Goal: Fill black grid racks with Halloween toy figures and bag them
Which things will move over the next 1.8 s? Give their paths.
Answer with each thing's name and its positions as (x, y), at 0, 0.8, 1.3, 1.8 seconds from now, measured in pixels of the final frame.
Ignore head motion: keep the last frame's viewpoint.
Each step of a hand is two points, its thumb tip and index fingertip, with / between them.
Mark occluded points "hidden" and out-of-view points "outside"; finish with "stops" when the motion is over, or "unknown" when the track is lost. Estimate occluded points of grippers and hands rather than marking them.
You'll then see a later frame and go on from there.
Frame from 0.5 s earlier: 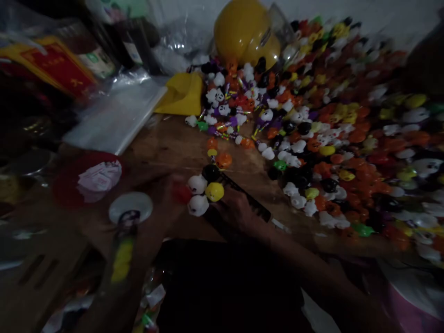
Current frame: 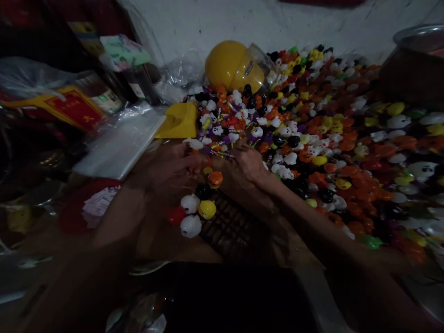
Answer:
white toy with purple and yellow tube: hidden (209, 201) (197, 191) (199, 188)
orange pumpkin toy figure: (236, 174) (235, 192) (232, 195) (228, 193)
left hand: (205, 160)/(205, 153) (209, 203)/(213, 187) (203, 197)/(194, 201) (201, 196)/(195, 202)
right hand: (234, 162)/(231, 162) (247, 197)/(245, 196) (248, 203)/(244, 198) (220, 204)/(215, 205)

